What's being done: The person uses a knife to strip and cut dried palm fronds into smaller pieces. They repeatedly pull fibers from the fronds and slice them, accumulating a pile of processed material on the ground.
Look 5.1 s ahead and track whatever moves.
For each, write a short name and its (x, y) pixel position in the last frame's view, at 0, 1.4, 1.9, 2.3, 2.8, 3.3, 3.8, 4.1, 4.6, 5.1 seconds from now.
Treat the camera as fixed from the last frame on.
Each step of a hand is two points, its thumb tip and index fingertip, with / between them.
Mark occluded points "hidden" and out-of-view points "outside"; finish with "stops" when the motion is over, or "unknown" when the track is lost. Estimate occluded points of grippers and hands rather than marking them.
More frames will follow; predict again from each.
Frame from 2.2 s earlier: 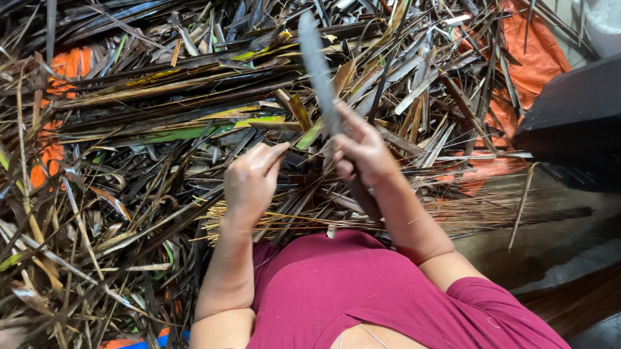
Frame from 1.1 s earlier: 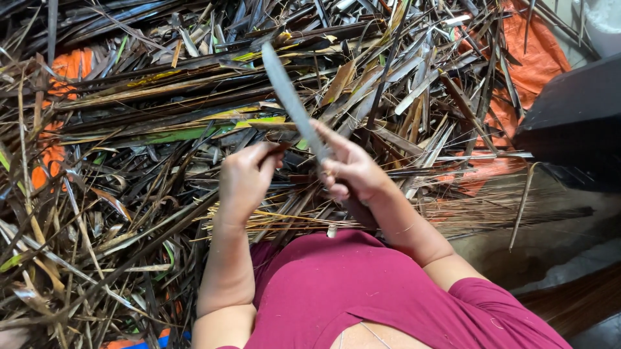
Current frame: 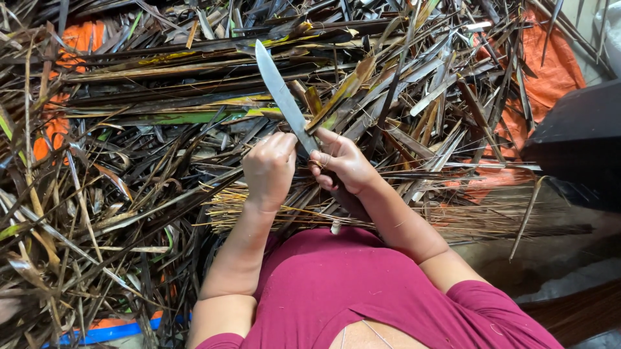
large knife with dark handle: (306, 139) (308, 134) (335, 100) (361, 90) (308, 115) (334, 99) (304, 117) (327, 80) (412, 36) (405, 45)
palm leaflet with thin midrib: (293, 142) (283, 132) (236, 157) (241, 157) (248, 157) (263, 135) (283, 139) (280, 137) (217, 149) (201, 106)
long brown leaf strip: hidden hidden hidden hidden hidden hidden hidden hidden (392, 106) (382, 96)
left hand: (288, 142)/(293, 149) (283, 131)/(284, 133) (267, 132)/(272, 130) unknown
right hand: (313, 156)/(309, 128) (316, 150)/(309, 108) (338, 119)/(344, 79) (362, 125)/(362, 76) (330, 173)/(317, 109) (340, 137)/(339, 89) (316, 152)/(311, 105) (335, 107)/(340, 67) (400, 36)/(405, 3) (396, 26)/outside

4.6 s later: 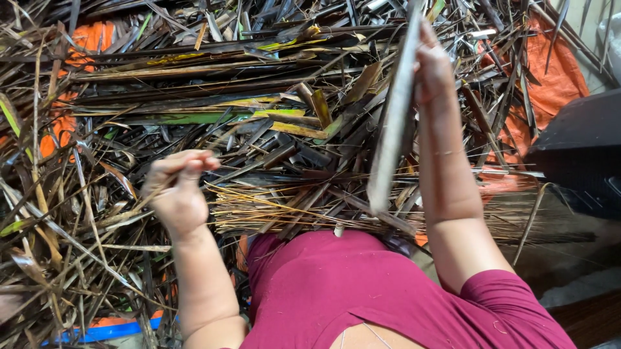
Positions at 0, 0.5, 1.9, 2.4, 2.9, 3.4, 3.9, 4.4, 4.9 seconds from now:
large knife with dark handle: (417, 44) (411, 52) (461, 43) (294, 119) (310, 87) (369, 56) (458, 45) (491, 20) (399, 5)
palm leaflet with thin midrib: (223, 150) (210, 108) (157, 125) (261, 138) (281, 150) (260, 152) (112, 136) (305, 203) (336, 200)
long brown leaf strip: (396, 111) (386, 102) (397, 180) (440, 232) (433, 230) (438, 219) (464, 194) (498, 186) (498, 177)
left hand: (197, 162)/(193, 162) (194, 126)/(195, 129) (144, 151)/(141, 154) (279, 122)/(277, 117) (277, 156)/(290, 147) (246, 169)/(255, 165) (116, 143)/(114, 153) (305, 205)/(304, 205) (345, 202)/(340, 204)
right hand: (405, 44)/(411, 11) (402, 34)/outside (473, 14)/outside (313, 148)/(294, 99) (328, 115)/(317, 76) (369, 66)/(362, 27) (465, 12)/outside outside (397, 23)/outside

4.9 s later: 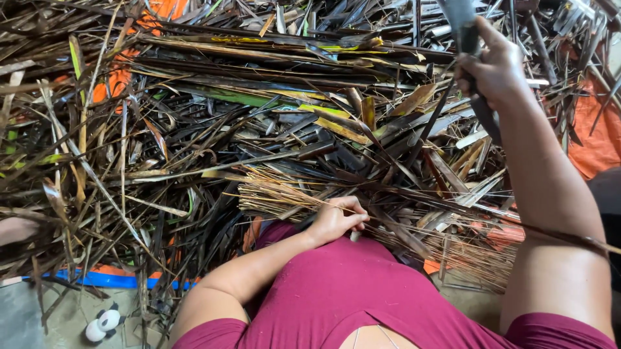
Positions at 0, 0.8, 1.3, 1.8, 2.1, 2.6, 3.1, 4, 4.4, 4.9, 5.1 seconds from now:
large knife with dark handle: (468, 44) (372, 144) (411, 189) (442, 195) (445, 200) (445, 198) (452, 195) (457, 189) (465, 181) (435, 157) (425, 165)
palm leaflet with thin midrib: (354, 213) (329, 207) (323, 199) (325, 195) (324, 198) hidden hidden hidden hidden hidden hidden
long brown leaf strip: (529, 228) (461, 250) (447, 279) (445, 278) (443, 273) (444, 263) (446, 266) (446, 256) (444, 245) (444, 234) (429, 245)
bundle of thin palm midribs: (390, 227) (390, 227) (390, 227) (390, 227) (390, 227) (390, 227) (390, 227) (390, 227) (390, 200) (383, 194) (368, 203)
left hand: (367, 217)/(362, 217) (332, 207)/(336, 204) (326, 194)/(330, 194) (231, 164)/(232, 156) (238, 169)/(214, 153) (218, 159)/(216, 150) (220, 161)/(225, 148) (288, 187)/(279, 152) (279, 184)/(302, 158) (287, 181)/(294, 170) (283, 172)/(289, 167)
right hand: (463, 60)/(478, 16) (381, 168)/(376, 130) (414, 207)/(414, 173) (441, 211)/(450, 179) (447, 217)/(451, 186) (448, 215)/(451, 184) (453, 210)/(458, 179) (453, 202)/(463, 173) (460, 192)/(472, 163) (429, 154)/(443, 132) (421, 160)/(437, 139)

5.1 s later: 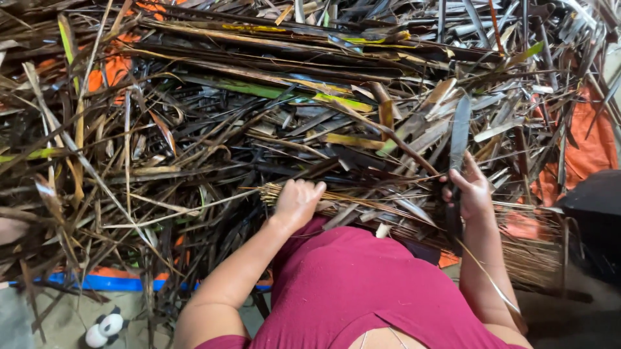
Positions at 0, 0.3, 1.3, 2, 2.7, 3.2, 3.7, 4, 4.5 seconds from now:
large knife with dark handle: (456, 174) (458, 178) (479, 129) (483, 121) (460, 131) (461, 133) (453, 118) (449, 125) (452, 114)
long brown leaf strip: (471, 254) (457, 260) (479, 230) (478, 233) (471, 231) (501, 233) (500, 214) (501, 212) (507, 195)
bundle of thin palm midribs: (409, 221) (402, 222) (433, 206) (435, 207) (457, 201) (451, 179) (451, 179) (451, 179) (441, 178)
left hand: (314, 194)/(319, 189) (312, 188)/(317, 185) (304, 198)/(316, 189) (301, 201)/(313, 183) (324, 225)/(322, 181) (412, 127)/(403, 85) (406, 157)/(402, 123) (400, 149)/(393, 128) (393, 205)/(402, 174)
right hand: (451, 170)/(465, 148) (452, 174)/(472, 154) (471, 135)/(482, 102) (496, 141)/(485, 92) (463, 141)/(465, 111) (462, 142)/(464, 110) (456, 134)/(460, 101) (451, 136)/(451, 108) (453, 127)/(455, 100)

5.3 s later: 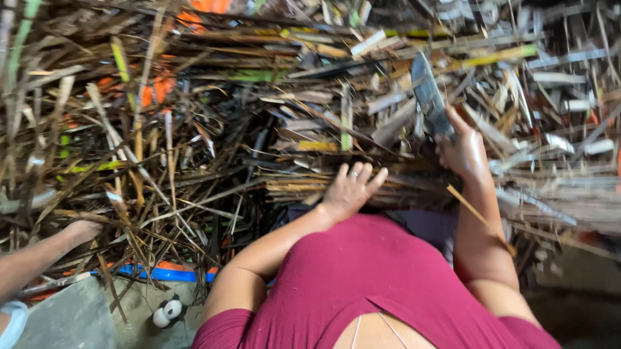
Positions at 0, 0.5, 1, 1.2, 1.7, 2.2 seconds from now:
large knife with dark handle: (441, 126) (510, 127) outside outside outside (569, 144)
bundle of thin palm midribs: (417, 192) (440, 199) stops
long dark palm leaflet: hidden (313, 36) (316, 36) (315, 36) (293, 26) (284, 50)
left hand: (365, 191)/(384, 172) (345, 155)/(348, 135) (348, 42)/(346, 35) (333, 41)/(341, 42) (320, 31)/(327, 27) (324, 42)/(328, 22)
right hand: (441, 138)/(447, 108) (500, 150)/(520, 115) outside/(618, 163) outside outside (537, 165)/(555, 151)

